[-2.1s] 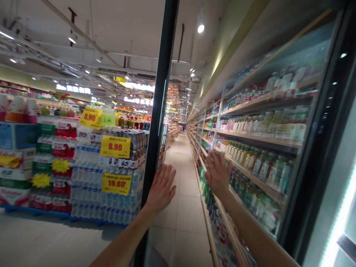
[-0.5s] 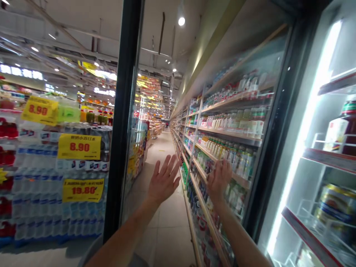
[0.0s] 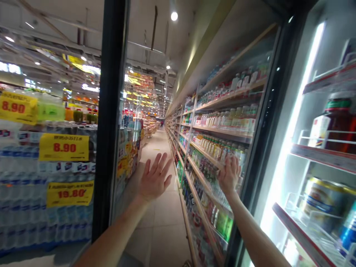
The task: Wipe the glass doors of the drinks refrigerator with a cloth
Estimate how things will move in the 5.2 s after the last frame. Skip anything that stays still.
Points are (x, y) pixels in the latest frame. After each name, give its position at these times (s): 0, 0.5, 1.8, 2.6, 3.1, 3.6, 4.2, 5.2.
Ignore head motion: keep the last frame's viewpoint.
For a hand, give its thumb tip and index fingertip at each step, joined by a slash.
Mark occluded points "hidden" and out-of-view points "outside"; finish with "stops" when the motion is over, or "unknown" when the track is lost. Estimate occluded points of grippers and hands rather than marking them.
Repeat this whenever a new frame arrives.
small patterned beige cloth: (231, 162) (233, 157) (208, 141) (221, 133) (198, 138) (205, 124) (181, 127) (182, 153)
left hand: (171, 174)/(172, 159) (171, 174)/(172, 159) (171, 174)/(172, 160) (171, 174)/(172, 160) (172, 175)/(173, 160) (171, 176)/(172, 161) (170, 177)/(171, 162) (179, 161)/(185, 150)
right hand: (225, 167)/(229, 157) (221, 161)/(225, 151) (209, 147)/(209, 135) (207, 143)/(208, 131) (196, 144)/(194, 132) (195, 137)/(194, 124) (178, 140)/(175, 123) (200, 135)/(207, 119)

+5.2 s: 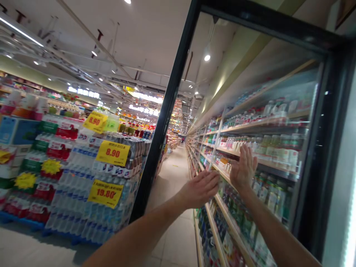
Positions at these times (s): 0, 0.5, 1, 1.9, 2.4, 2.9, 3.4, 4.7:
small patterned beige cloth: (213, 177) (191, 150) (191, 157) (213, 141) (208, 151) (183, 133) (194, 162) (186, 154)
left hand: (210, 185)/(217, 175) (193, 168)/(199, 157) (189, 167)/(195, 156) (214, 161)/(223, 152) (204, 154)/(211, 144) (190, 152)/(195, 141) (189, 168)/(197, 158) (185, 170)/(191, 160)
right hand: (232, 161)/(241, 147) (226, 161)/(230, 147) (226, 161)/(229, 148) (237, 165)/(241, 149) (230, 162)/(234, 147) (228, 160)/(232, 146) stops

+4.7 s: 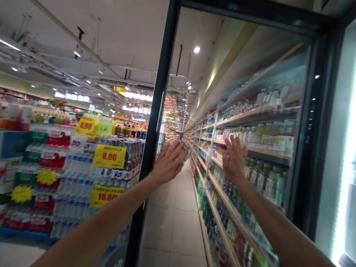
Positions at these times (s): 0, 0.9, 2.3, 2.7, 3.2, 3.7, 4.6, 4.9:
small patterned beige cloth: (181, 150) (205, 140) (219, 137) (191, 126) (182, 148) (178, 155) (197, 165) (196, 159)
left hand: (182, 166)/(187, 155) (206, 156)/(211, 145) (219, 151)/(224, 142) (196, 142)/(199, 131) (183, 160)/(187, 148) (181, 174)/(186, 162) (190, 169)/(197, 158) (190, 166)/(197, 155)
right hand: (223, 152)/(225, 139) (226, 153)/(226, 140) (234, 154)/(241, 138) (226, 150)/(231, 137) stops

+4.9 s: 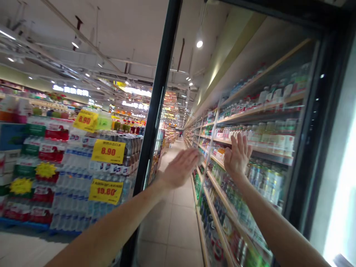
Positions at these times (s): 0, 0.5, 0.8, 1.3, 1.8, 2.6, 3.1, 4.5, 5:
small patterned beige cloth: (195, 156) (201, 152) (206, 167) (199, 156) (186, 158) (247, 165) (242, 177) (238, 159) (276, 163)
left hand: (189, 163)/(197, 152) (198, 161)/(204, 150) (199, 169)/(208, 160) (196, 169)/(201, 155) (176, 180)/(173, 159) (184, 190)/(184, 175) (187, 198)/(187, 182) stops
right hand: (227, 150)/(232, 136) (228, 148)/(231, 137) (229, 150)/(231, 137) (222, 157)/(222, 142) (180, 166)/(188, 151) (228, 174)/(233, 162) (231, 187)/(236, 174) (235, 170)/(233, 157) (265, 170)/(270, 159)

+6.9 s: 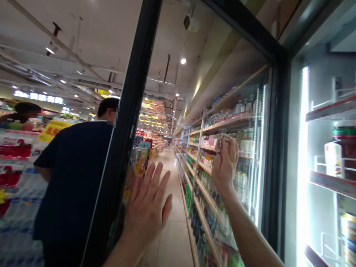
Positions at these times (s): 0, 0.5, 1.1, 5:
small patterned beige cloth: (225, 143) (202, 150) (188, 178) hidden
black-framed glass refrigerator door: (196, 167) (198, 168) (200, 166) (187, 200)
right hand: (216, 159)/(219, 142) (196, 164)/(195, 147) (193, 187)/(189, 172) unknown

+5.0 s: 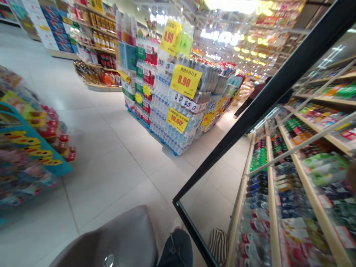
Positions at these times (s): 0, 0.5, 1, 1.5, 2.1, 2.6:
small patterned beige cloth: hidden outside (251, 158) (238, 180) (286, 239) outside
black-framed glass refrigerator door: (295, 167) (295, 167) outside (312, 184) stops

